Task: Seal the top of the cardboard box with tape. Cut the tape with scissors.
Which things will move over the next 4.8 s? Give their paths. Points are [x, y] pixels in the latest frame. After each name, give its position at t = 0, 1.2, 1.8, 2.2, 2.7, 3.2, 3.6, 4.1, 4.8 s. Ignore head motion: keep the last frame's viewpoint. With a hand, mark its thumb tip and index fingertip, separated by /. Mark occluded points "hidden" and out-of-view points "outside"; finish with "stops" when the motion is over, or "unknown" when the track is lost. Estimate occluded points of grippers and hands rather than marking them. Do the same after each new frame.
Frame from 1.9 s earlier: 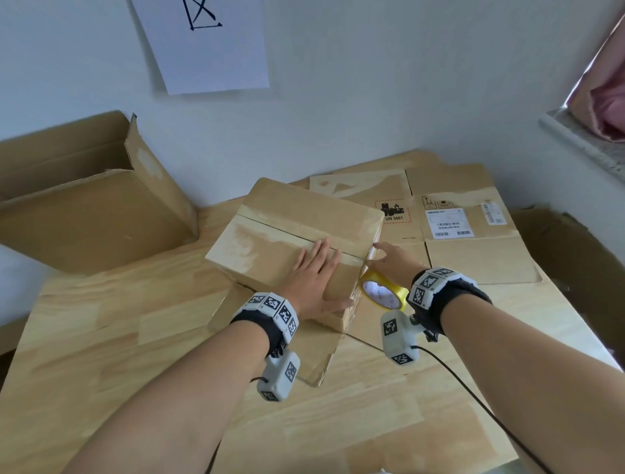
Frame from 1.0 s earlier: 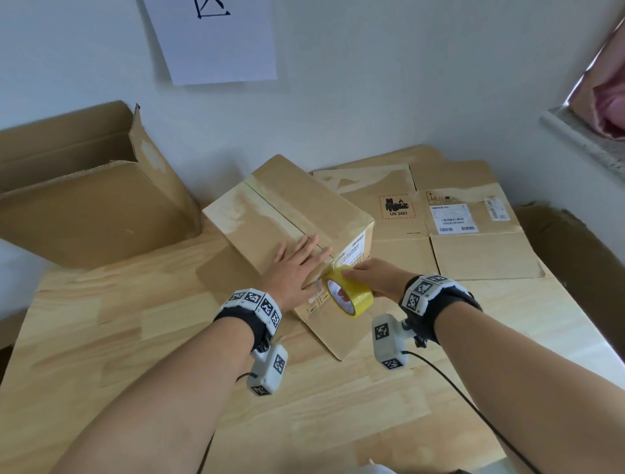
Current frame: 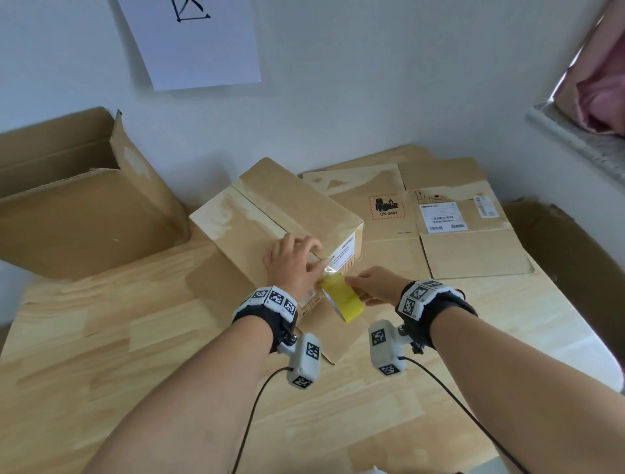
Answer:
small cardboard box with taped seam: [278, 227] [277, 229] [277, 229] [276, 230] [276, 228] [279, 232] [267, 250] stops
yellow tape roll: [342, 297] [335, 299] [335, 299] [335, 299] [335, 299] [335, 299] [335, 299] [335, 299] [302, 332]
red-handled scissors: hidden [431, 306] [416, 301] [415, 307] [426, 293] [394, 231] [342, 255] [303, 283] [300, 285]
left hand: [327, 262]/[317, 252] [324, 267]/[311, 253] [324, 267]/[311, 252] [323, 273]/[310, 252] [322, 276]/[310, 252] [314, 290]/[311, 264] [277, 320]/[280, 289] [263, 285]/[267, 283] [283, 337]/[274, 330]
right hand: [346, 280]/[352, 293] [430, 313]/[433, 303] [421, 314]/[430, 311] [416, 317]/[424, 308] [419, 303]/[429, 301] [388, 242]/[390, 239] [337, 263]/[338, 258] [306, 295]/[311, 286] [304, 298]/[310, 289]

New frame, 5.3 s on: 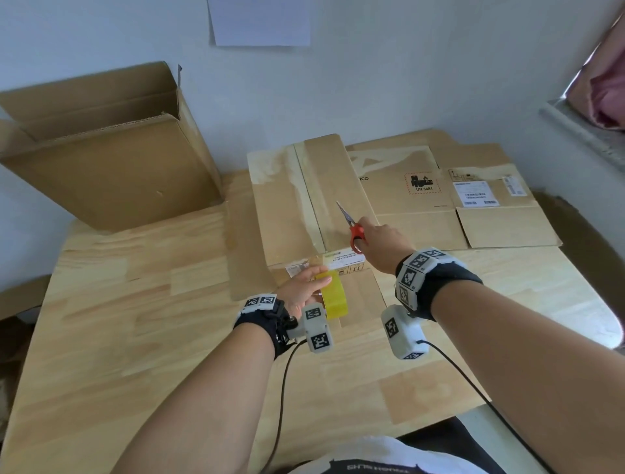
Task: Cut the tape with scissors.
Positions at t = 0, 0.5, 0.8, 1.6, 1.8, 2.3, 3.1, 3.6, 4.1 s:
yellow tape roll: [331, 294] [330, 305] [328, 297] [326, 300] [326, 303] [325, 303] [315, 311] [316, 310] [365, 296]
red-handled scissors: [353, 228] [353, 228] [355, 223] [357, 270] [347, 269] [346, 269] [337, 272] [387, 292] [434, 266]
left hand: [333, 280]/[332, 271] [329, 285]/[330, 283] [330, 281]/[332, 277] [330, 276]/[331, 272] [330, 277]/[331, 274] [329, 275]/[331, 274] [324, 292]/[325, 289] [325, 287]/[332, 286] [379, 275]/[387, 272]
right hand: [358, 237]/[361, 234] [357, 235]/[361, 233] [358, 233]/[360, 230] [353, 287]/[363, 276] [343, 286]/[351, 275] [347, 280]/[347, 274] [339, 284]/[344, 283] [380, 296]/[392, 307] [428, 278]/[426, 277]

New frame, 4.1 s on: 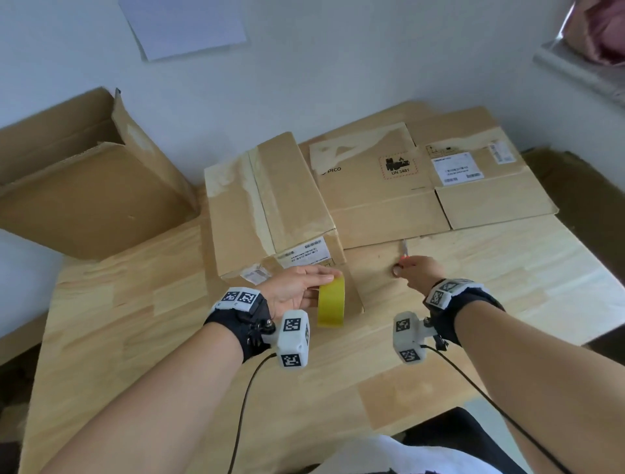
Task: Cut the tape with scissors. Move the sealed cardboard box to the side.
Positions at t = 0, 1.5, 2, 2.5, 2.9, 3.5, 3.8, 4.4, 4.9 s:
yellow tape roll: [331, 299] [452, 246] stops
left hand: [332, 280]/[341, 275] [373, 206]/[378, 198] [266, 230]/[273, 220] [282, 259]/[279, 233] [292, 276]/[279, 235] [279, 265]/[276, 232] [276, 272]/[276, 228] [260, 266]/[269, 228] [275, 258]/[271, 225]
right hand: [397, 271]/[398, 270] [451, 216]/[445, 205] [313, 216]/[308, 200] [314, 226]/[304, 204] [314, 227]/[302, 205] [312, 226]/[301, 204] [314, 227]/[301, 207] [312, 228]/[300, 208] [312, 228]/[302, 204]

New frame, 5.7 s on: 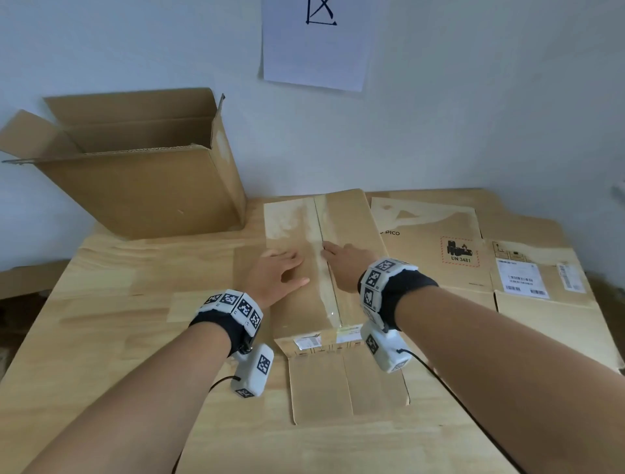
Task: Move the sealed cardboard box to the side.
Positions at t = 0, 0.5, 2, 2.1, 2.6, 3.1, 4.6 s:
small cardboard box with taped seam: [322, 269] [324, 271] [323, 264] [322, 267] [329, 266] [333, 235] [381, 232]
left hand: [308, 275]/[304, 249] [299, 253]/[308, 253] [321, 268]/[313, 230] [321, 280]/[313, 237] [303, 266]/[278, 226] [294, 229]/[283, 228] [325, 195]/[330, 220]
right hand: [344, 271]/[323, 253] [340, 269]/[323, 244] [341, 284]/[366, 235] [339, 284]/[364, 237] [365, 270]/[387, 236] [397, 241]/[380, 231] [416, 211]/[450, 181]

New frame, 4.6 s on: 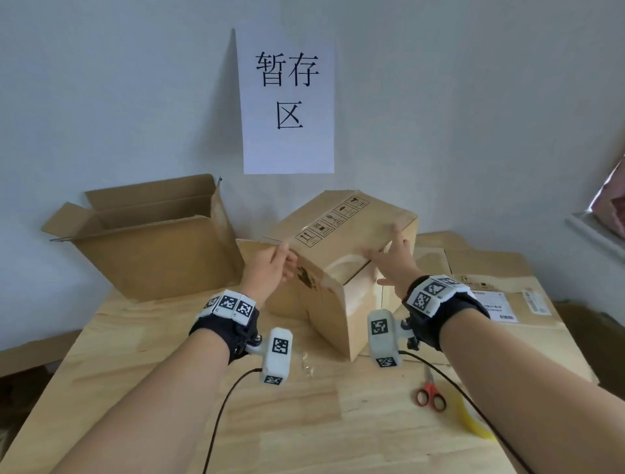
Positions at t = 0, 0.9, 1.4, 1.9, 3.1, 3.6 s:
small cardboard box with taped seam: [337, 266] [352, 273] [353, 274] [360, 273] [349, 297] [367, 294]
left hand: [288, 241]/[297, 260] [292, 237]/[274, 258] [286, 243]/[264, 258] [318, 250]/[302, 244] [388, 334]/[373, 314] [353, 310]/[367, 294]
right hand: [362, 248]/[387, 224] [393, 261]/[413, 250] [401, 261]/[426, 236] [406, 263]/[431, 245] [419, 278]/[426, 279] [439, 297]/[434, 293]

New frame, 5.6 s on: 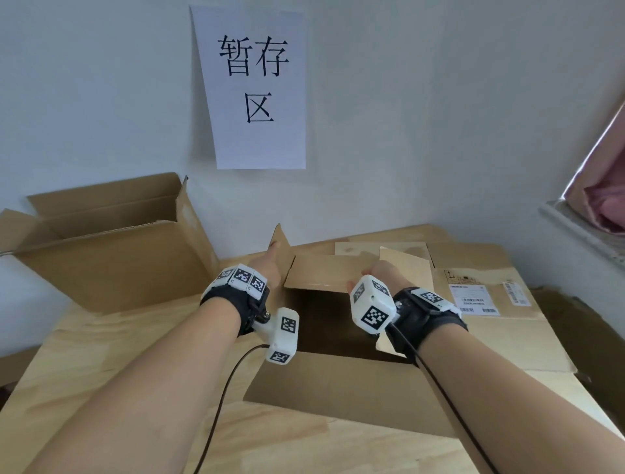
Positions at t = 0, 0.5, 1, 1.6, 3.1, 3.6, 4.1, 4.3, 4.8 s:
small cardboard box with taped seam: hidden hidden [349, 326] [368, 314] [343, 310] [352, 312] [311, 296] [277, 315] [190, 335]

